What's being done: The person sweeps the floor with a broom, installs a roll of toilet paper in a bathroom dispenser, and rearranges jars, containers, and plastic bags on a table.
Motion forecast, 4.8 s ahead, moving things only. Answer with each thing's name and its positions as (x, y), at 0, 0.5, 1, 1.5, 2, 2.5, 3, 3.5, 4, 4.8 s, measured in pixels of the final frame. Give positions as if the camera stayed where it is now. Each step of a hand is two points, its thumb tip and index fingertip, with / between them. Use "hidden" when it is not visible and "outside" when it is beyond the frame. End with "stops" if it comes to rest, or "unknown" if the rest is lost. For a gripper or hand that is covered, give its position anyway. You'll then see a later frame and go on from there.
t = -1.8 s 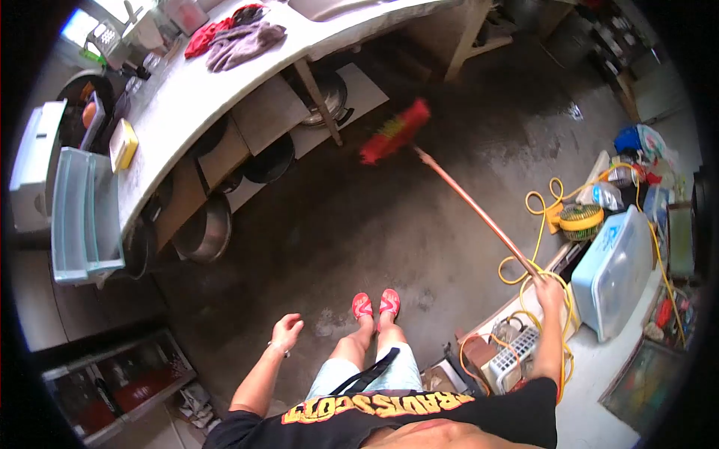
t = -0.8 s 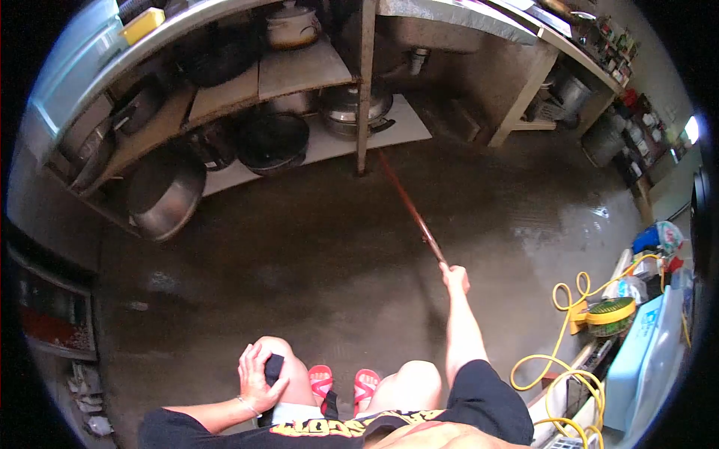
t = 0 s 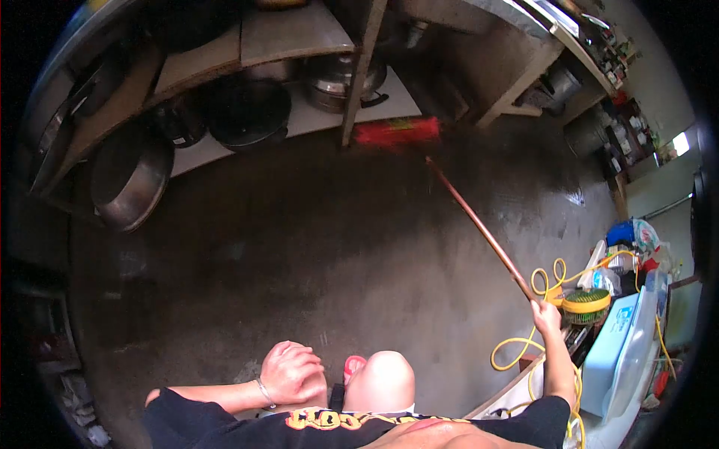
red broom with wooden handle: (463, 203) (374, 174) (450, 244) (340, 283) (284, 177) (323, 226) (300, 203) (241, 279) (200, 293) (191, 248)
left hand: (321, 389)/(323, 367) (324, 353)/(322, 344) (414, 332)/(429, 304) (385, 333)/(387, 317) (299, 244)/(298, 215) (332, 287)/(340, 259) (302, 204)/(303, 183) (280, 299)/(277, 294) (208, 295)/(207, 293) (213, 253)/(202, 238)
right hand: (533, 302)/(538, 309) (407, 234)/(415, 244) (518, 386)/(524, 394) (499, 402)/(501, 394) (301, 232)/(301, 248) (391, 375)/(397, 379) (330, 302)/(340, 309) (402, 355)/(410, 344) (303, 270)/(304, 258) (277, 291)/(286, 287)

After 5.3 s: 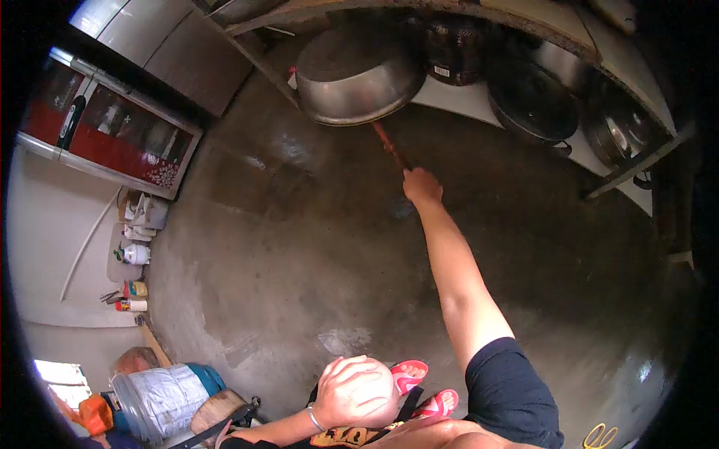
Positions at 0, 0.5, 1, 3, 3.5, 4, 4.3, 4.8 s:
red broom with wooden handle: (382, 135) (482, 167) (478, 165) (501, 352) (568, 218) (545, 252) (540, 255) (545, 207)
left hand: (383, 398)/(382, 376) (403, 398)/(405, 382) (425, 406)/(427, 392) (493, 398)/(494, 397) (487, 399)/(522, 367) (443, 392)/(447, 384) (460, 398)/(462, 391) (456, 410)/(454, 403)
right hand: (410, 175)/(416, 180) (543, 266)/(547, 268) (511, 245)/(515, 251) outside (542, 274)/(531, 290) (489, 379)/(481, 388) (490, 382)/(481, 394) (517, 295)/(510, 304)

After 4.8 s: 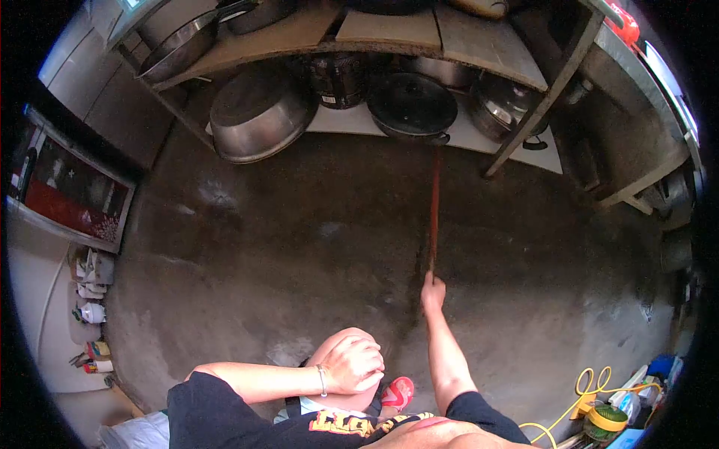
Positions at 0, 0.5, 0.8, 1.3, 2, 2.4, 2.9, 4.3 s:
red broom with wooden handle: (436, 193) (438, 241) (439, 208) (344, 283) (157, 240) (266, 265) (305, 271) (445, 295)
left hand: (381, 374)/(377, 369) (385, 376)/(380, 368) (387, 374)/(381, 367) (380, 324)/(396, 297) (293, 399)/(288, 389) (299, 287)/(289, 262) (343, 283)/(344, 271) (445, 332)/(454, 330)
right hand: (429, 274)/(427, 285) (436, 298)/(435, 312) (455, 282)/(457, 295) (492, 377)/(502, 391) (202, 261)/(204, 256) (442, 283)/(437, 267) (579, 262)/(594, 249) outside

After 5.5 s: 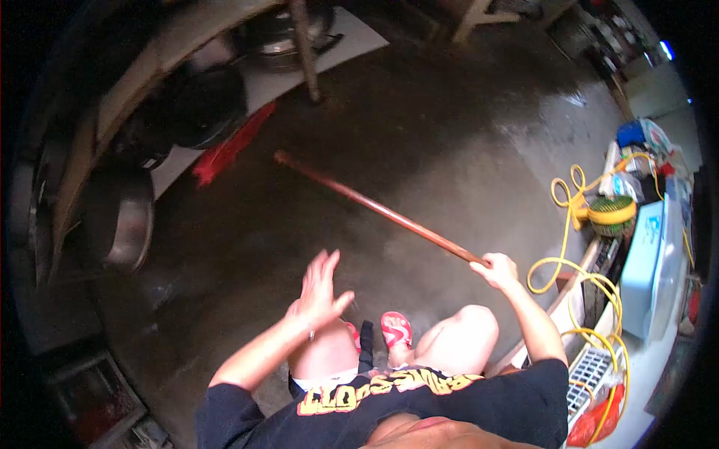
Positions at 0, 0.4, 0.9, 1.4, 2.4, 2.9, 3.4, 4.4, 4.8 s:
red broom with wooden handle: (353, 195) (504, 271) (495, 196) (392, 125) (513, 167) (373, 123) (400, 143) (313, 179) (282, 157)
left hand: (350, 294)/(342, 257) (539, 305)/(535, 301) (516, 217)/(514, 216) (337, 322)/(332, 289) (339, 330)/(331, 312) (340, 346)/(332, 331) (340, 337)/(332, 322) (385, 430)/(368, 420) (354, 423)/(342, 414)

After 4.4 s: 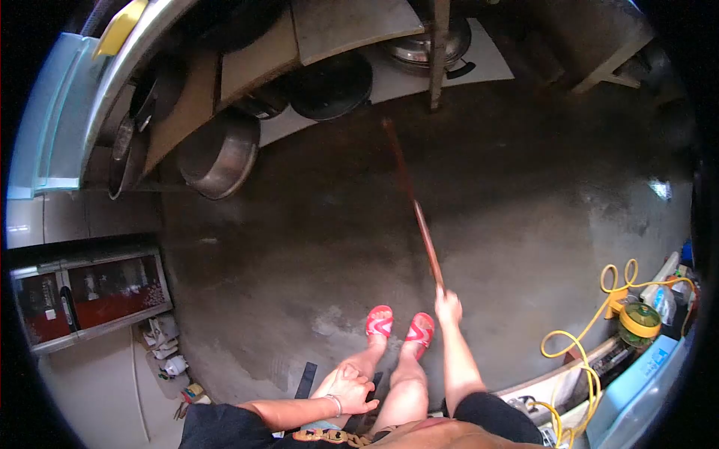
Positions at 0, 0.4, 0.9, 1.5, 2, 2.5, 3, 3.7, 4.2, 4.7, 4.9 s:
red broom with wooden handle: (410, 189) (390, 158) (397, 278) outside outside hidden hidden hidden hidden hidden hidden
left hand: (376, 402)/(368, 389) (357, 387)/(352, 377) (363, 418)/(362, 408) outside outside outside outside unknown
right hand: (440, 285)/(443, 295) (398, 219)/(402, 231) (448, 405)/(454, 411) outside unknown

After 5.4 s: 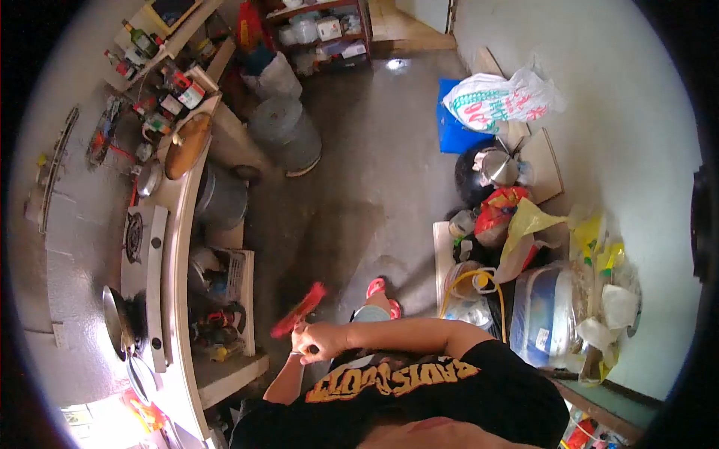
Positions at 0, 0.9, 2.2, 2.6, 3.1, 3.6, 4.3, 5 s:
red broom with wooden handle: (301, 331) (395, 41) (400, 4) outside (396, 9) outside (473, 38) (421, 35)
left hand: (316, 327)/(312, 331) (416, 78)/(409, 78) (416, 31)/(410, 31) (425, 18)/(419, 18) (414, 40)/(408, 40) (449, 13)/(444, 10) (347, 65)/(345, 70) (362, 83)/(361, 88)
right hand: (305, 362)/(308, 355) (404, 59)/(413, 56) (407, 8)/(410, 4) outside (412, 7)/(415, 6) outside (500, 17)/(509, 28) (402, 48)/(405, 48)

